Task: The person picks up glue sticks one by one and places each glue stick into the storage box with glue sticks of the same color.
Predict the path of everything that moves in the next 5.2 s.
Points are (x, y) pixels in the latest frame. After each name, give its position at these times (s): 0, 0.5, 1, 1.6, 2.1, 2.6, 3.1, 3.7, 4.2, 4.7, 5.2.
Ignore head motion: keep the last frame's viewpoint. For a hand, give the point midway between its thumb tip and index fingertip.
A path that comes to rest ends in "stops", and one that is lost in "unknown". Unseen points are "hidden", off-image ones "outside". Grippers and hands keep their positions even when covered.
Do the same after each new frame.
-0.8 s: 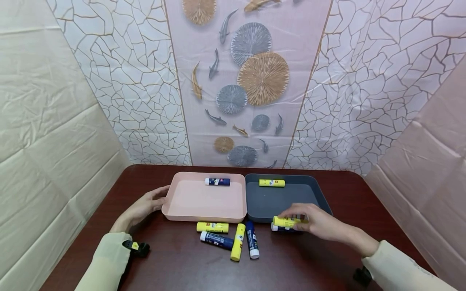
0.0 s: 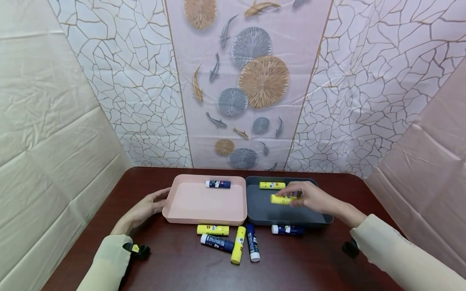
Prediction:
yellow glue stick: (284, 200) (280, 191) (276, 187) (273, 188) stops
right hand: (287, 200) (281, 189) (278, 186) (274, 186) (273, 189) (273, 188) (274, 189) (279, 182) (284, 179) (287, 183) (290, 188)

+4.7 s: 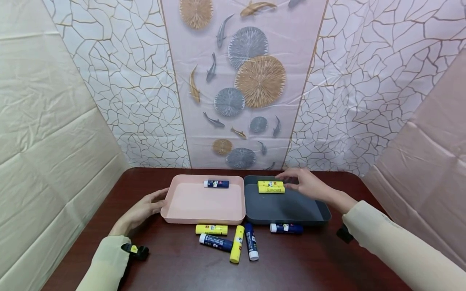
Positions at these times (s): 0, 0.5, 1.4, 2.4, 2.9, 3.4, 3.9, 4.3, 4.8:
dark blue glue stick: (286, 229) (286, 229) (286, 229) (287, 229) (288, 232) (289, 239) (290, 240) (288, 236) (286, 223)
right hand: (284, 182) (288, 187) (288, 205) (289, 228) (289, 233) (288, 237) (288, 240) (287, 236) (285, 222)

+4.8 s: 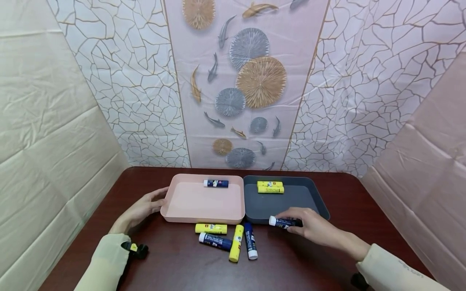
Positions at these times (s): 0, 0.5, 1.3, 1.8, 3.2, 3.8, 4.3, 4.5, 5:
dark blue glue stick: (285, 222) (284, 220) (272, 201) (257, 189) (222, 181) (216, 184) (216, 189) stops
right hand: (285, 222) (284, 220) (272, 200) (258, 188) (224, 179) (216, 184) (215, 188) stops

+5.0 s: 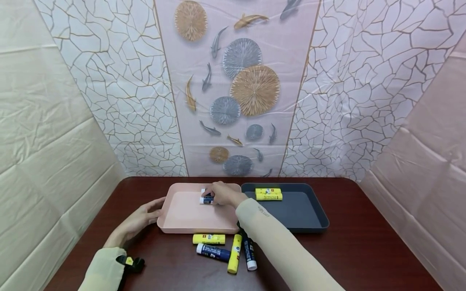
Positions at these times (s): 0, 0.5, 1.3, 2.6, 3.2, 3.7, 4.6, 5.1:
right hand: (212, 198) (217, 188) (237, 185) (245, 198) (245, 208) (251, 225) (253, 244) (255, 249)

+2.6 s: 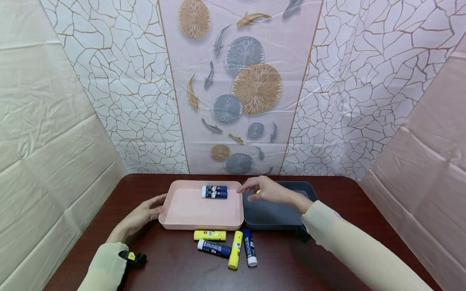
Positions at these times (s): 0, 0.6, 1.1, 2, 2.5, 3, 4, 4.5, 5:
dark blue glue stick: (250, 247) (250, 247) (250, 247) (250, 247) (251, 247) (255, 249) (259, 250) (257, 237) (252, 222)
right hand: (246, 195) (246, 206) (252, 222) (254, 241) (255, 245) (256, 250) (258, 252) (256, 238) (251, 222)

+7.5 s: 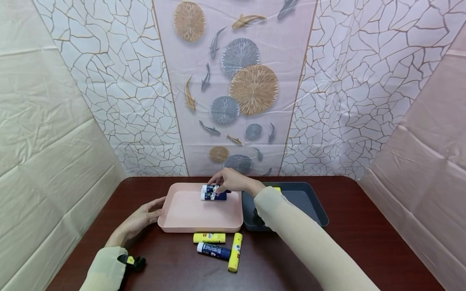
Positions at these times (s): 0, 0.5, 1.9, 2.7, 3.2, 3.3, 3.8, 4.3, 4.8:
dark blue glue stick: (214, 189) (211, 192) (210, 203) stops
right hand: (217, 188) (212, 191) (211, 202) (214, 197) (218, 192) (218, 191) (217, 191) (221, 202) (226, 219)

